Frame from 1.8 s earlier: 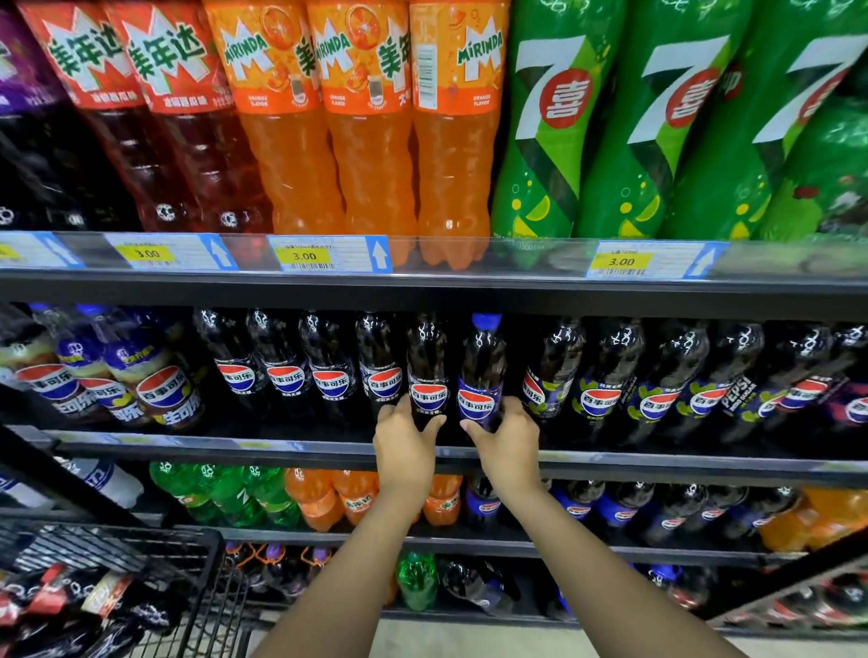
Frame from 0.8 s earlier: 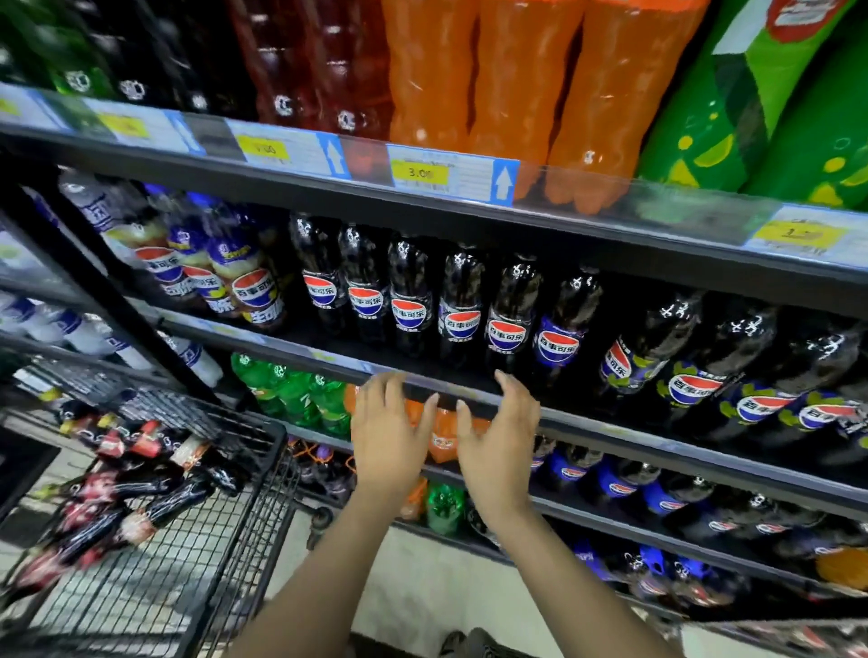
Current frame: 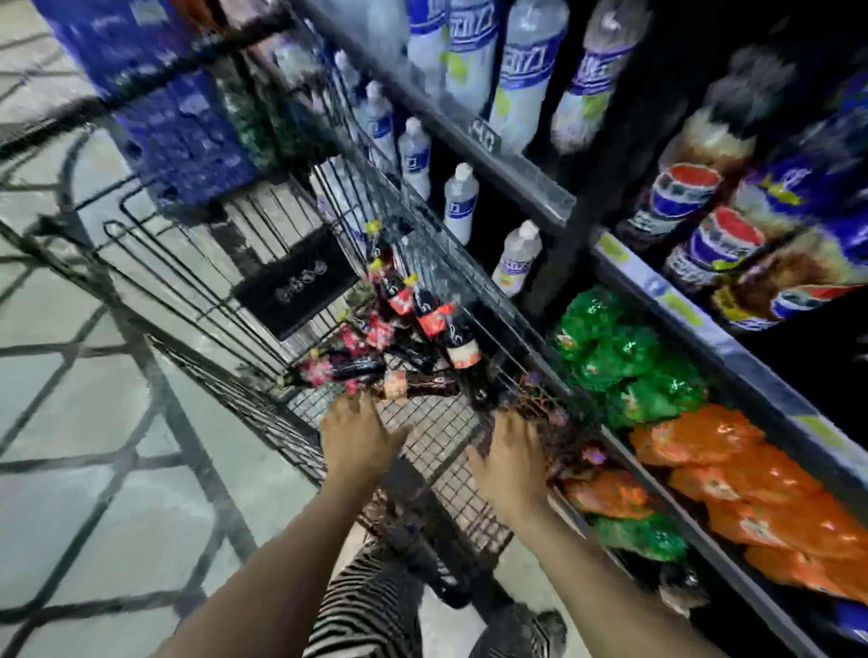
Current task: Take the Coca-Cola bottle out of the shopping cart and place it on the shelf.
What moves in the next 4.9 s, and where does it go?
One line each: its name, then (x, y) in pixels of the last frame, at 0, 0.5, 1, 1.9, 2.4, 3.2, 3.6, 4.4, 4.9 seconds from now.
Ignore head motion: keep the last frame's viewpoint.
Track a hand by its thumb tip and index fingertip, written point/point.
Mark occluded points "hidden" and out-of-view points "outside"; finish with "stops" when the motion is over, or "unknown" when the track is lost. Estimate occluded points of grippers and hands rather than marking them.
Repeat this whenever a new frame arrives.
Coca-Cola bottle with red cap and beige label: (411, 385) (411, 385) (409, 384) (440, 435) outside hidden hidden hidden hidden
Coca-Cola bottle with red cap and beige label: (465, 357) (465, 357) (469, 352) (566, 497) outside hidden hidden hidden hidden
left hand: (411, 415)/(360, 382) (381, 363)/(356, 397) (396, 363)/(396, 402) (470, 421)/(447, 393) outside unknown
right hand: (473, 449)/(495, 420) (444, 388)/(472, 371) (464, 383)/(492, 382) (510, 531)/(529, 527) outside unknown

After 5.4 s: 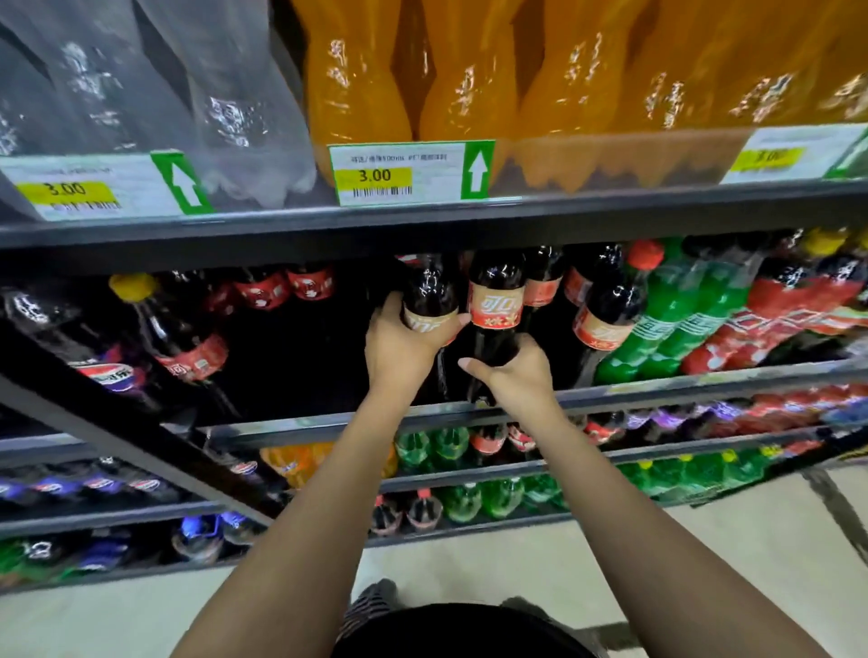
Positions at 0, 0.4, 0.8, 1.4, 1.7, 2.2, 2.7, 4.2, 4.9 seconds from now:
Coca-Cola bottle with red cap and beige label: (430, 315) (434, 325) (440, 331) (477, 324) (485, 323) stops
Coca-Cola bottle with red cap and beige label: (495, 315) (499, 317) (506, 327) (549, 321) (541, 323) stops
left hand: (471, 310)/(421, 296) (463, 351)/(416, 313) (456, 382)/(421, 343) (489, 372)/(452, 340) (497, 371)/(459, 339) (481, 394)/(433, 361) (217, 628)/(158, 638) outside outside
right hand: (459, 355)/(491, 341) (468, 362)/(507, 344) (469, 366)/(509, 355) (506, 360)/(543, 360) (509, 360)/(545, 358) (513, 387)/(549, 369) (311, 545)/(337, 487) outside outside

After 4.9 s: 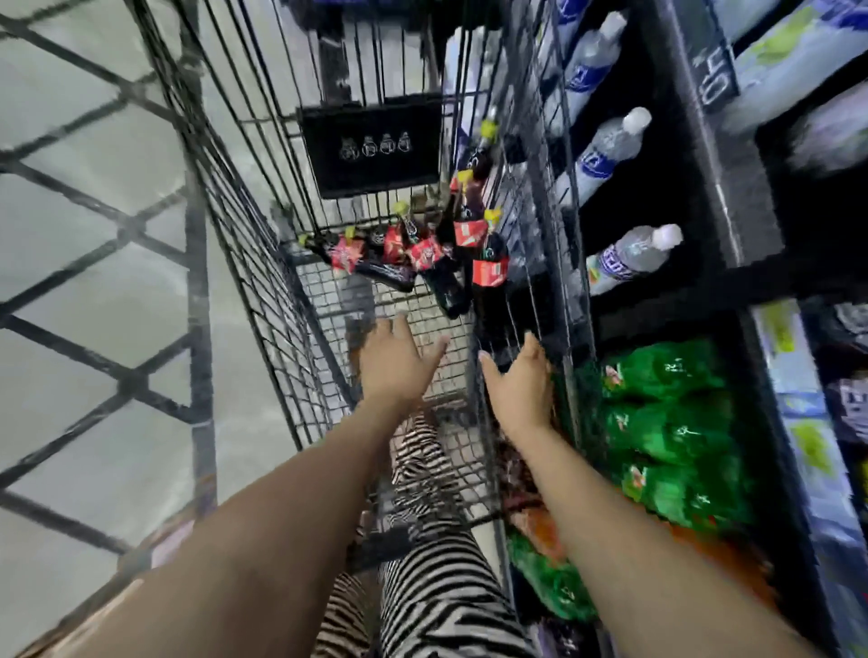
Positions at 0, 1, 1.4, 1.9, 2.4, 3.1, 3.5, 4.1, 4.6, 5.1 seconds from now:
Coca-Cola bottle with yellow cap: (431, 261) (426, 260) (393, 273) (436, 441) outside hidden hidden hidden hidden hidden
Coca-Cola bottle with yellow cap: (490, 277) (469, 278) (464, 294) (553, 509) outside hidden hidden hidden hidden hidden
left hand: (446, 332)/(397, 311) (445, 274)/(427, 281) (416, 294)/(395, 296) (445, 486)/(430, 441) outside unknown
right hand: (487, 351)/(533, 330) (456, 311)/(484, 304) (437, 332)/(467, 326) (476, 537)/(510, 541) outside unknown

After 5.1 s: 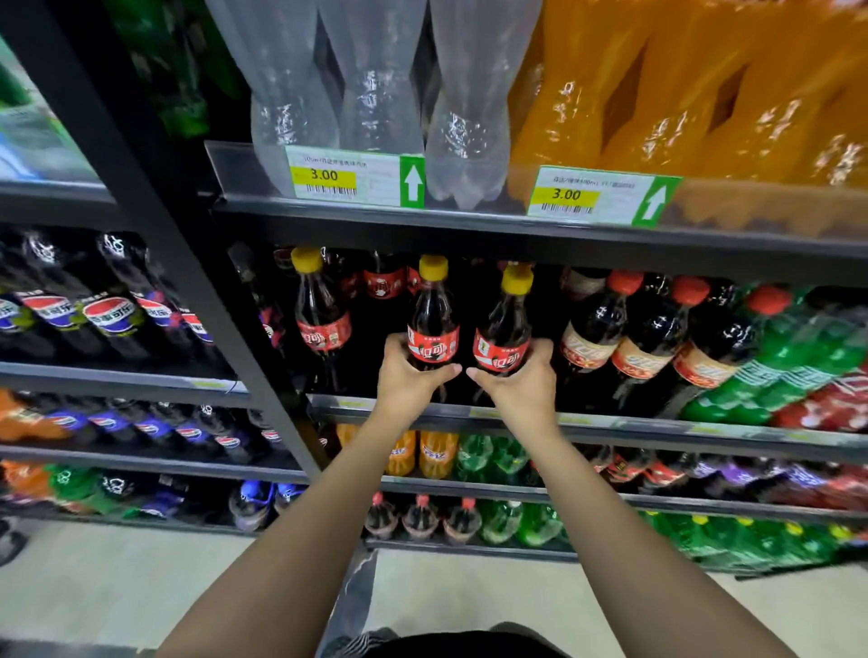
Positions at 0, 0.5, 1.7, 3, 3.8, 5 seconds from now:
Coca-Cola bottle with yellow cap: (433, 332) (449, 334) (472, 280) hidden hidden hidden
Coca-Cola bottle with yellow cap: (502, 342) (508, 341) (514, 287) hidden hidden hidden
left hand: (459, 365)/(419, 337) (461, 376)/(428, 356) (479, 314)/(452, 312) outside outside outside
right hand: (470, 368)/(519, 344) (473, 374)/(511, 367) (496, 322)/(526, 311) outside/(12, 618) outside outside

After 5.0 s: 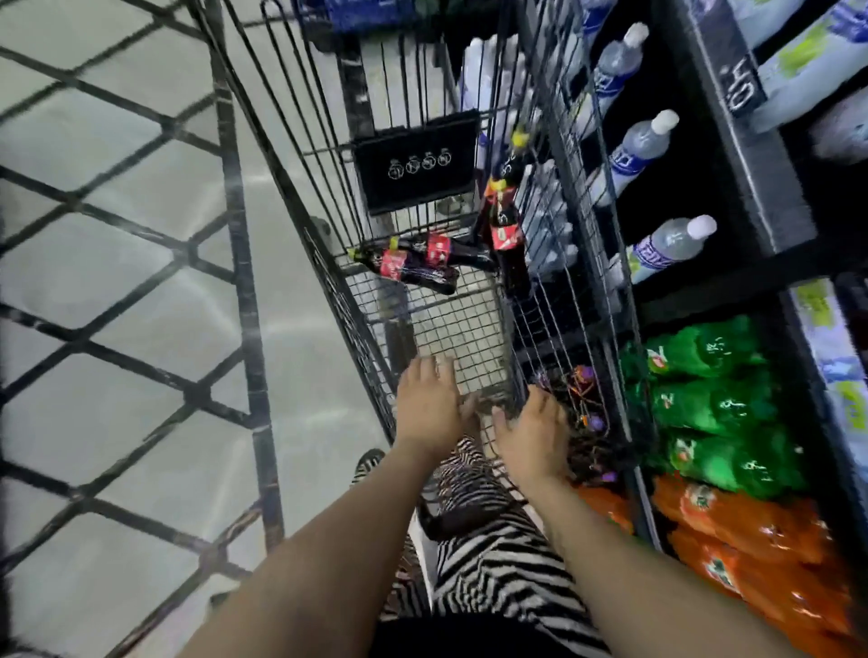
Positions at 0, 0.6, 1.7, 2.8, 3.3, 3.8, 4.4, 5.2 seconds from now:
Coca-Cola bottle with yellow cap: (403, 267) (403, 267) (435, 288) outside outside outside hidden outside
Coca-Cola bottle with yellow cap: (507, 240) (508, 236) (526, 294) outside outside outside hidden hidden
left hand: (478, 385)/(442, 355) (448, 270)/(422, 290) (462, 314)/(443, 306) outside outside outside unknown
right hand: (497, 407)/(530, 393) (504, 274)/(530, 261) (504, 327)/(533, 320) outside outside outside outside unknown

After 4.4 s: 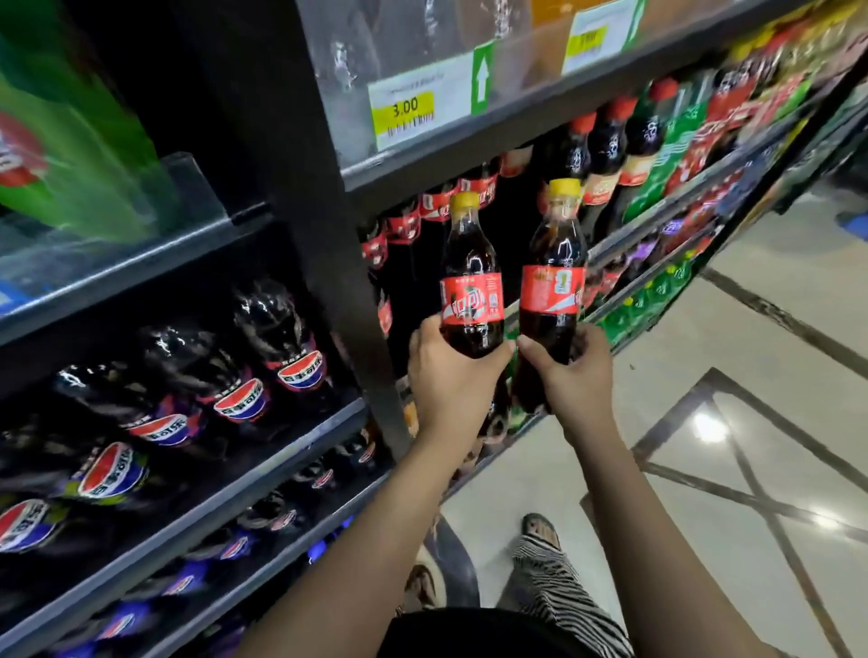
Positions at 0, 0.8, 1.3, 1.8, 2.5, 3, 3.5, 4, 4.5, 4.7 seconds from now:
Coca-Cola bottle with yellow cap: (472, 301) (418, 247) (418, 292) (409, 290) (388, 300) (388, 287) hidden hidden hidden hidden
Coca-Cola bottle with yellow cap: (552, 292) (475, 209) (474, 256) (453, 265) (432, 273) (433, 261) hidden hidden hidden hidden
left hand: (511, 339)/(456, 313) (466, 247)/(402, 248) (461, 288)/(403, 291) (450, 309)/(413, 324) (437, 312)/(405, 341) (488, 494)/(443, 494) outside outside outside outside
right hand: (520, 336)/(552, 332) (482, 236)/(495, 217) (476, 290)/(498, 258) (468, 305)/(480, 282) (452, 320)/(463, 276) (496, 485)/(482, 429) outside/(355, 656) outside outside outside

